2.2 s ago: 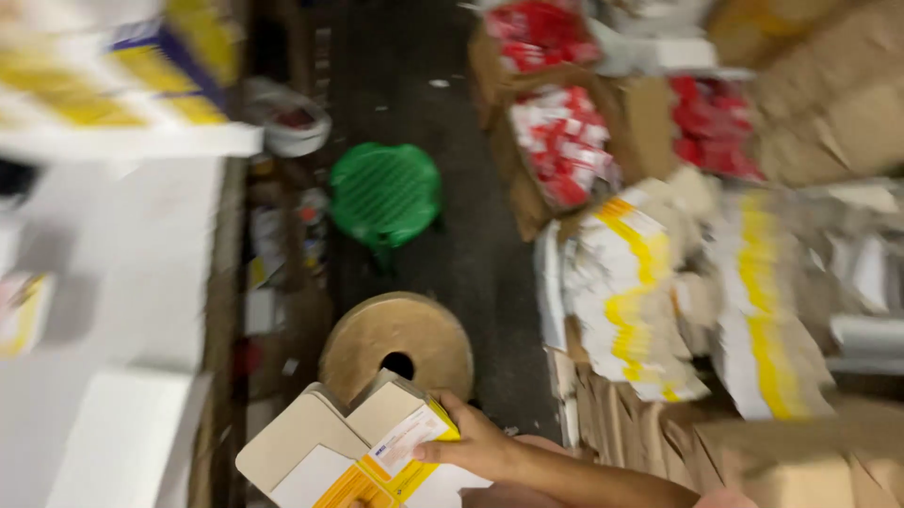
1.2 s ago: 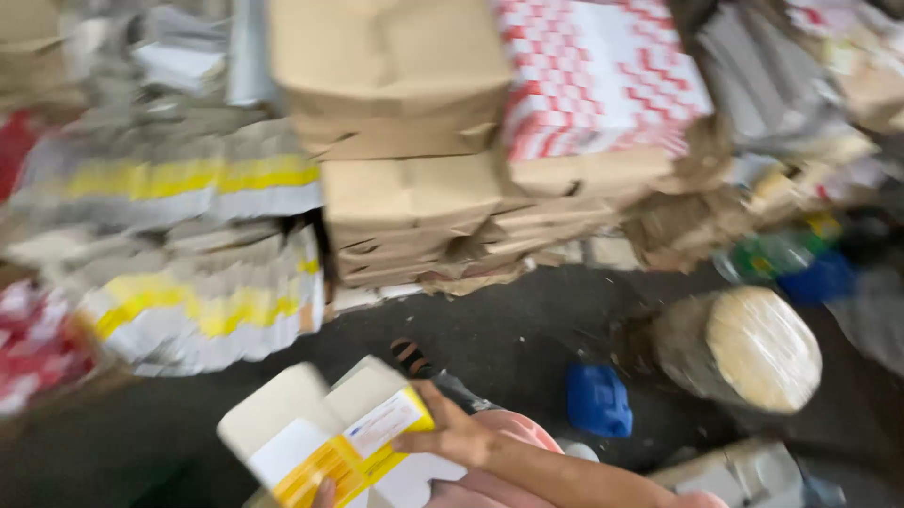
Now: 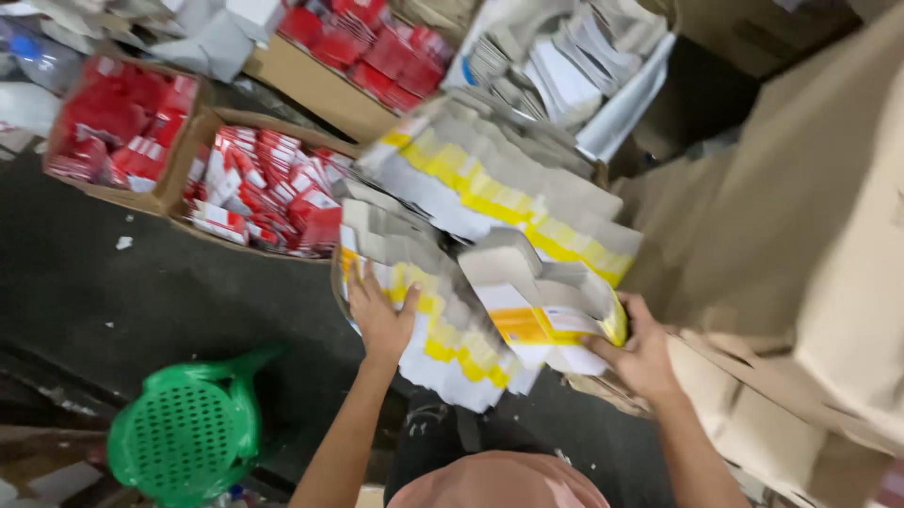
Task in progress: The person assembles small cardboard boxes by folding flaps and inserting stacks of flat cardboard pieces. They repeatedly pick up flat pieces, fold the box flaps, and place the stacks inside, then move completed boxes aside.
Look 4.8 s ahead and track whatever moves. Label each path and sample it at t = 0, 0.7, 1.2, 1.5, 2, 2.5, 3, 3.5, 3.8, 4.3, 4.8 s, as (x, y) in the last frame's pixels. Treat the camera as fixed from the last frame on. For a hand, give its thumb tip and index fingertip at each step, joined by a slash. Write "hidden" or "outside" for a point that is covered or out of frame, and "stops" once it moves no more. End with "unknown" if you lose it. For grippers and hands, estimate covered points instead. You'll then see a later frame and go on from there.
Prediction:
bundle of flat yellow-and-white cartons: (541, 310) (495, 270) (490, 259) (488, 269) (489, 280) hidden hidden hidden hidden hidden hidden
left hand: (421, 287)/(372, 260) (445, 307)/(436, 285) (476, 268)/(460, 239) (468, 300)/(433, 259) (462, 363)/(423, 333) outside outside outside outside outside outside
right hand: (584, 334)/(605, 295) (532, 270)/(545, 230) (508, 290)/(521, 247) (496, 325)/(537, 241) (511, 336)/(539, 281) outside/(383, 500) outside outside outside outside outside

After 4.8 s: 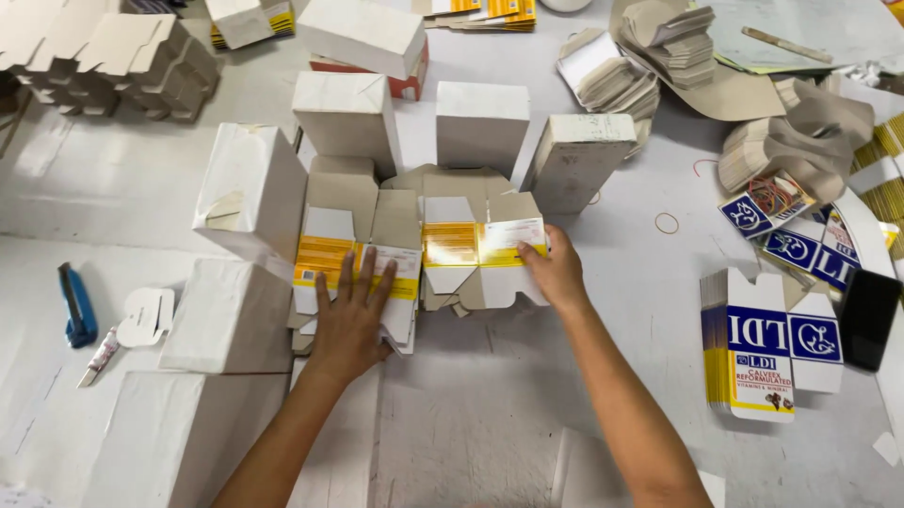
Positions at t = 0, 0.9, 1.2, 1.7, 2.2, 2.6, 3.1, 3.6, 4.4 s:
stack of flat cartons with yellow and blue LDI print: (477, 243) (469, 243) (470, 237) (536, 306) (578, 385) (519, 394) (521, 404) (525, 411) (535, 407)
left hand: (389, 352)/(394, 263) (385, 327)/(389, 265) (387, 327)/(392, 265) (389, 316)/(388, 251) (475, 362)/(437, 277) (500, 428)/(478, 372) (495, 439)/(448, 364) (511, 456)/(479, 381) (509, 450)/(456, 369)
right hand: (523, 245)/(536, 231) (511, 253)/(528, 242) (513, 240)/(507, 238) (592, 348)/(595, 314) (633, 431)/(622, 394) (572, 434)/(591, 368) (586, 449)/(585, 367) (634, 418)/(585, 365) (609, 419)/(609, 360)

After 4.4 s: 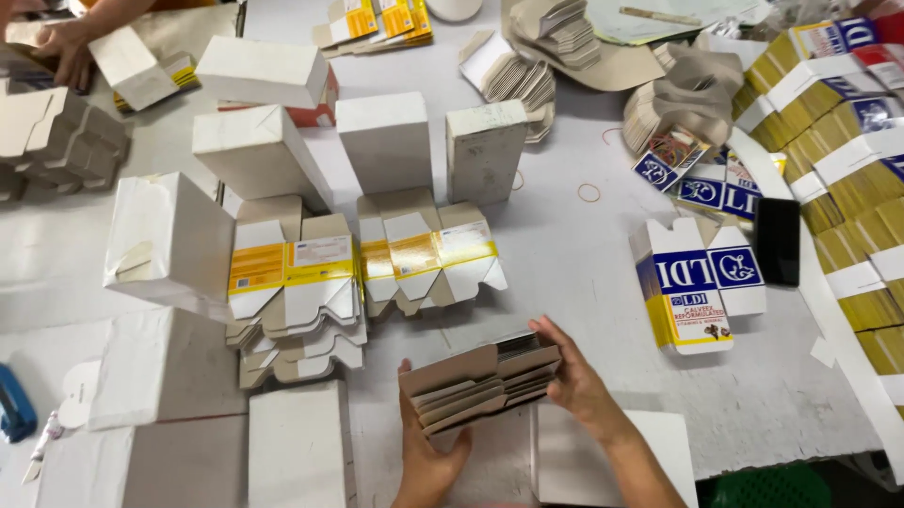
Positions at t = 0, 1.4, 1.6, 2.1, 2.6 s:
stack of flat cartons with yellow and blue LDI print: (480, 381) (483, 391) (484, 393) (491, 387) (490, 400)
single flat printed carton: hidden (645, 261) (509, 346) hidden hidden
single flat printed carton: hidden hidden hidden (554, 326) (692, 261)
left hand: (468, 429)/(402, 365) (459, 436)/(446, 394) (462, 435)/(436, 378) (465, 419)/(445, 375) (466, 435)/(449, 389)
right hand: (545, 374)/(540, 321) (712, 297)/(731, 293) (600, 338)/(600, 334) (626, 326)/(580, 306) (684, 316)/(690, 295)

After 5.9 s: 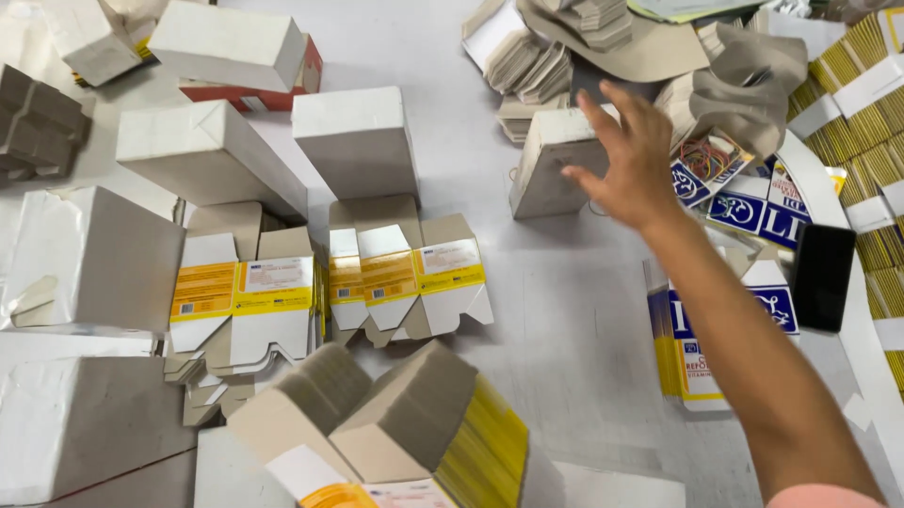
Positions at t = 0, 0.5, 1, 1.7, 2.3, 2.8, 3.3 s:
stack of flat cartons with yellow and blue LDI print: hidden (594, 494) outside (609, 415) (587, 355) (570, 295) (571, 300)
right hand: (565, 186)/(576, 116) outside/(507, 492) outside (636, 450)/(656, 366) (618, 363)/(624, 345) (600, 292)/(620, 283) (606, 301)/(650, 269)

